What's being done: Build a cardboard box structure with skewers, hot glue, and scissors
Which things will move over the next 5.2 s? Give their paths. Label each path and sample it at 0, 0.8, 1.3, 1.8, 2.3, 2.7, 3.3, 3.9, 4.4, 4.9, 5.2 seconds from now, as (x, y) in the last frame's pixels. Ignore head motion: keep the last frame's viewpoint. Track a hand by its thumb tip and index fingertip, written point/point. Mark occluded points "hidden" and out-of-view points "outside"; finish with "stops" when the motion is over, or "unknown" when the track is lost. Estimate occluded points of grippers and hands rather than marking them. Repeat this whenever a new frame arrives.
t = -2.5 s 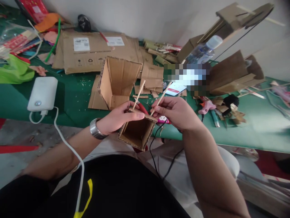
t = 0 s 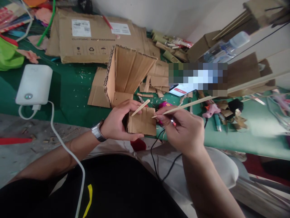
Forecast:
small open cardboard box: (142, 121) (141, 122) (141, 123) (140, 123) (140, 123) (140, 123) (140, 123) (140, 121) (148, 110) (144, 115) (145, 123)
wooden skewer: (204, 100) (207, 103) (209, 110) (209, 119) (210, 128) (207, 131) (191, 111) (168, 111) (190, 103) (175, 125) (170, 134)
wooden skewer: (140, 108) (138, 111) (139, 113) (140, 113) (140, 113) (140, 113) (139, 111) (136, 109) (187, 77) (194, 103) (197, 118)
left hand: (144, 138)/(141, 115) (141, 139)/(141, 115) (141, 141)/(142, 116) (140, 140)/(141, 117) (141, 141)/(141, 116) (141, 141)/(142, 117) (140, 140)/(140, 115) (140, 139)/(141, 115) (131, 142)/(129, 93) (126, 135)/(125, 89) (123, 138)/(132, 94)
right hand: (158, 113)/(156, 115) (155, 116)/(153, 119) (152, 118)/(152, 121) (152, 119)/(151, 122) (152, 120)/(151, 125) (155, 119)/(151, 125) (165, 114)/(159, 119) (153, 116)/(150, 117) (201, 94)/(189, 100) (199, 125)/(194, 122) (180, 137)/(174, 136)

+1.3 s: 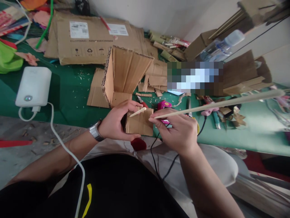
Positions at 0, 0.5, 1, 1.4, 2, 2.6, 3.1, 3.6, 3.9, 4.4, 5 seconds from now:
small open cardboard box: (140, 122) (139, 122) (139, 122) (139, 122) (140, 122) (139, 120) (146, 109) (142, 114) (143, 121) (153, 124) (154, 116)
wooden skewer: (206, 107) (207, 116) (207, 125) (204, 127) (188, 108) (166, 110) (188, 101) (173, 123) (168, 133) (164, 134) (168, 130)
wooden skewer: (138, 112) (138, 112) (139, 112) (139, 112) (138, 110) (135, 108) (183, 75) (191, 100) (194, 115) (199, 120) (203, 117)
left hand: (140, 139)/(141, 115) (140, 139)/(140, 116) (140, 139)/(140, 115) (140, 140)/(140, 116) (140, 139)/(139, 114) (139, 137)/(140, 114) (130, 141)/(127, 93) (124, 134)/(124, 88) (122, 137)/(130, 93) (129, 141)/(135, 96) (128, 126)/(137, 102)
right hand: (151, 117)/(151, 119) (151, 118)/(150, 121) (151, 119)/(150, 123) (153, 118)/(150, 124) (162, 113)/(157, 118) (151, 115)/(149, 115) (197, 91)/(186, 99) (197, 122)/(193, 120) (178, 135)/(173, 134) (172, 135)/(165, 136) (173, 131)/(167, 130)

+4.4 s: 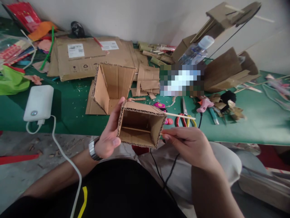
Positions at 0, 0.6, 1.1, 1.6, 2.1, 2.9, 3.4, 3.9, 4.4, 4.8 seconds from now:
small open cardboard box: (141, 124) (143, 117) (143, 119) (139, 117) (139, 118) (137, 121) (137, 120) stops
wooden skewer: (156, 133) (160, 130) (160, 130) (161, 131) (164, 133) (164, 134) (164, 133) stops
wooden skewer: (179, 116) (183, 114) (186, 114) (192, 116) (194, 115) (205, 116) (202, 114) (204, 116) stops
left hand: (120, 141)/(124, 102) (119, 128)/(128, 106) (114, 123)/(125, 105) (111, 117)/(122, 113) (116, 116)/(123, 115) (116, 123)/(124, 112) (115, 120)/(123, 110) (113, 120)/(124, 115) (109, 121)/(122, 114) (109, 121)/(122, 113)
right hand: (163, 133)/(157, 135) (164, 129)/(159, 129) (165, 130)/(161, 131) (171, 135)/(165, 136) (176, 136)/(170, 141) (180, 138)/(171, 140) (178, 138)/(168, 138) stops

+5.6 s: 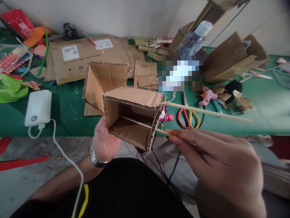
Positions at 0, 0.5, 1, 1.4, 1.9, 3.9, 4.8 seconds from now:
small open cardboard box: (133, 117) (134, 117) (135, 114) (136, 115) (136, 114) (123, 115) (128, 120)
wooden skewer: (159, 130) (159, 130) (158, 127) (159, 128) (159, 128) (144, 132) (144, 136)
wooden skewer: (204, 111) (204, 110) (193, 106) (196, 107) (197, 107) (166, 114) (166, 123)
left hand: (101, 124)/(116, 113) (102, 122)/(116, 113) (102, 119)/(115, 118) (103, 118)/(116, 117) (103, 118)/(117, 112) (103, 112)/(110, 105) (111, 120)/(113, 111)
right hand: (173, 136)/(167, 137) (174, 134)/(167, 134) (169, 129)/(164, 132) (171, 131)/(164, 133) (171, 132)/(163, 134) unknown

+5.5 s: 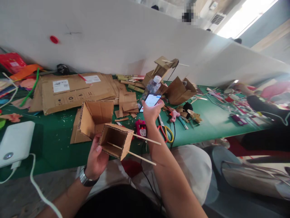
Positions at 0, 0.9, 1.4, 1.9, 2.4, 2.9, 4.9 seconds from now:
small open cardboard box: (116, 141) (115, 138) (124, 135) (129, 137) (127, 137) (127, 138) (135, 146)
wooden skewer: (131, 153) (137, 145) (140, 142) (144, 145) (143, 146) (142, 148) hidden
wooden skewer: (146, 139) (153, 127) (155, 126) (159, 132) (158, 132) (160, 133) (157, 143)
left hand: (101, 143)/(103, 135) (98, 152)/(106, 135) (105, 144)/(110, 128) (107, 135)/(116, 128) (106, 137)/(113, 129) (103, 140)/(111, 130) (115, 153)/(119, 129)
right hand: (143, 101)/(158, 99) (165, 158)/(158, 143) (150, 142)/(145, 141) (148, 145)/(147, 152) (147, 146)/(145, 154) (146, 147)/(143, 153) unknown

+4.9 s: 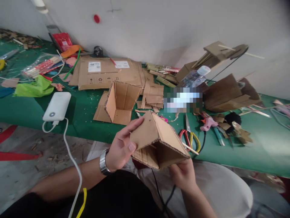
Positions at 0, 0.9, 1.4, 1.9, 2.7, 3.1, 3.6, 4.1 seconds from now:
small open cardboard box: (158, 142) (162, 153) (154, 152) (147, 165) (154, 175) (155, 173) (148, 163) hidden
wooden skewer: hidden hidden (130, 143) (123, 141) (133, 159) (137, 166) (133, 161) hidden
wooden skewer: (190, 149) (194, 164) hidden hidden (175, 171) (186, 187) (174, 173) (168, 142)
left hand: (134, 142)/(142, 120) (139, 159)/(149, 129) (148, 182)/(145, 123) (129, 209)/(136, 134) (151, 214)/(154, 148) (153, 209)/(153, 150) (147, 195)/(144, 145) unknown

